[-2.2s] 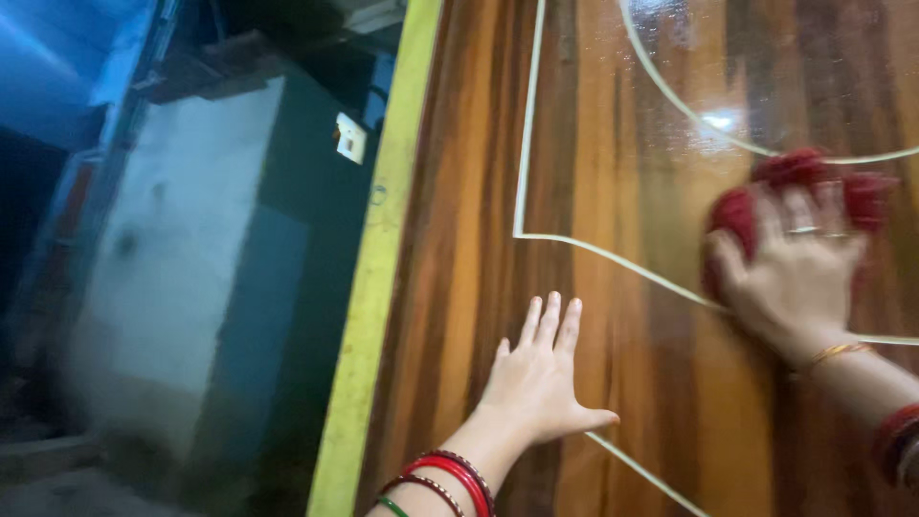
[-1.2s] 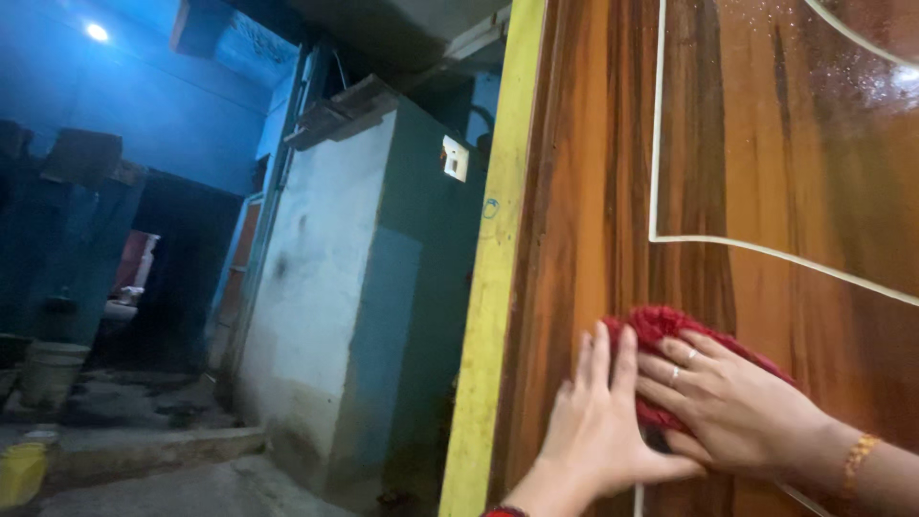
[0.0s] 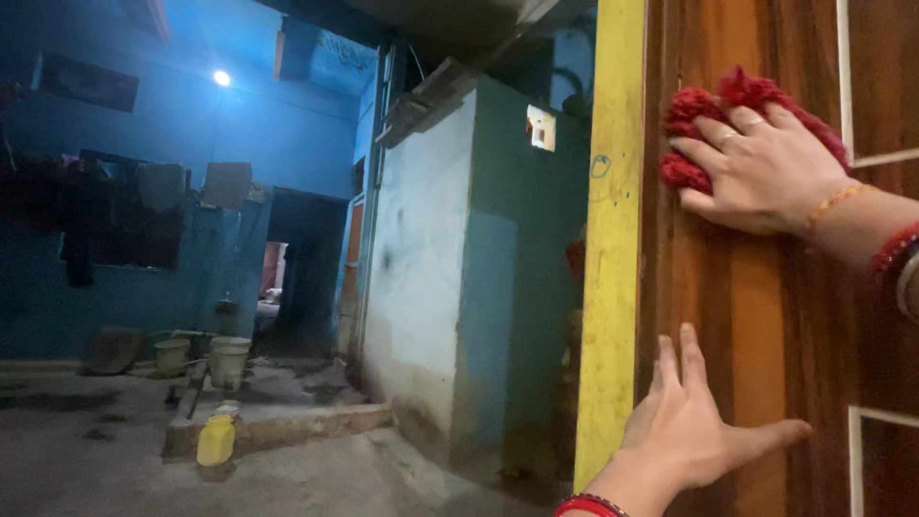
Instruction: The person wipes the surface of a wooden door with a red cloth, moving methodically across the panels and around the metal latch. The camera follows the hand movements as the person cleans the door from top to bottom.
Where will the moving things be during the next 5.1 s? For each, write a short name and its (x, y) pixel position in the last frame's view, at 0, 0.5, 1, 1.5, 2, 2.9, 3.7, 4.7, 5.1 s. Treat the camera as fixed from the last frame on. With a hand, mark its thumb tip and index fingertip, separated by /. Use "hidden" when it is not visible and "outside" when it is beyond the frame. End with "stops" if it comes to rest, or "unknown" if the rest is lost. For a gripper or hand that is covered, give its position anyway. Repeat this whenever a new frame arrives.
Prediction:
red cloth: (735, 129) (711, 347) (735, 462) (732, 468) (737, 375) outside outside outside hidden
left hand: (803, 437)/(668, 325) outside/(636, 397) outside/(644, 482) outside/(651, 467) outside/(651, 485) outside outside unknown
right hand: (683, 195)/(682, 138) (702, 422)/(655, 345) outside/(687, 465) outside/(679, 463) (719, 455)/(674, 373) outside outside unknown

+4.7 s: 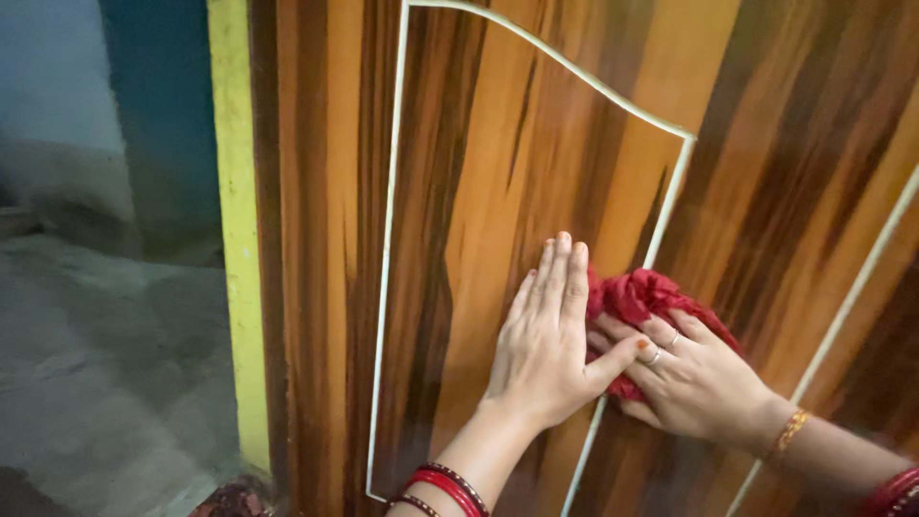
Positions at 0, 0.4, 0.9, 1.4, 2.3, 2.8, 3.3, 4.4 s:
red cloth: (646, 319) (839, 105) (753, 385) (913, 205) (786, 241) outside (873, 281) outside
left hand: (641, 343)/(571, 242) (706, 358)/(634, 247) (758, 410)/(695, 285) (808, 407)/(728, 282) (860, 353)/(753, 248) (825, 411)/(776, 290) (828, 422)/(788, 257) outside
right hand: (622, 399)/(588, 326) (781, 203)/(788, 100) (737, 468)/(689, 391) (823, 281)/(863, 193) (727, 310)/(747, 249) outside (750, 321)/(819, 256) (860, 413)/(899, 345)

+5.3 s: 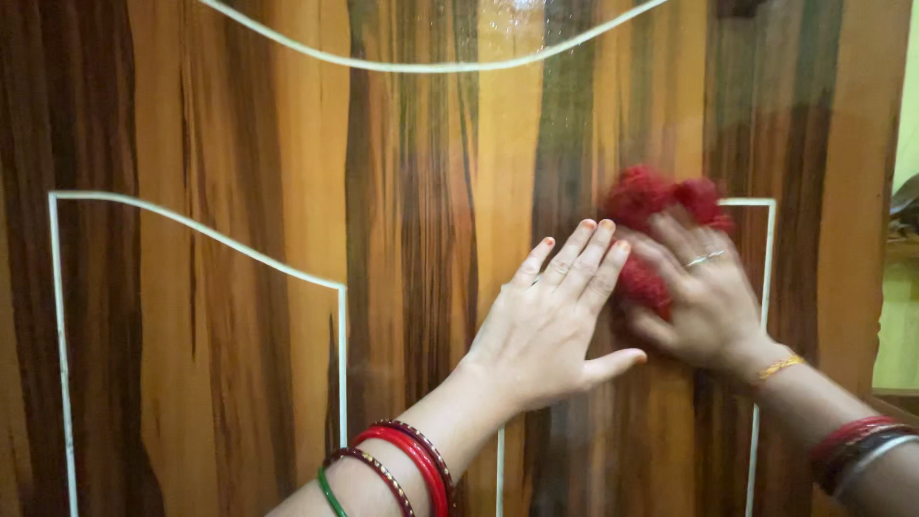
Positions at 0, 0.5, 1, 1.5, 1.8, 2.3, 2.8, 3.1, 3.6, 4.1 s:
red cloth: (661, 230) (680, 160) (768, 100) outside outside (768, 70) outside (873, 66) outside (860, 200)
left hand: (643, 356)/(615, 238) (645, 252)/(605, 126) (563, 200)/(523, 91) (584, 148)/(520, 44) (645, 150)/(599, 28) (732, 135)/(703, 7) (749, 206)/(720, 86) (753, 212)/(717, 90) (747, 217)/(719, 89) (777, 308)/(761, 183)
right hand: (633, 308)/(634, 240) (605, 214)/(648, 152) (699, 126)/(758, 69) (580, 51)/outside (658, 29)/outside (719, 116)/(763, 48) outside (827, 71)/(899, 37) outside (835, 192)/(909, 166)

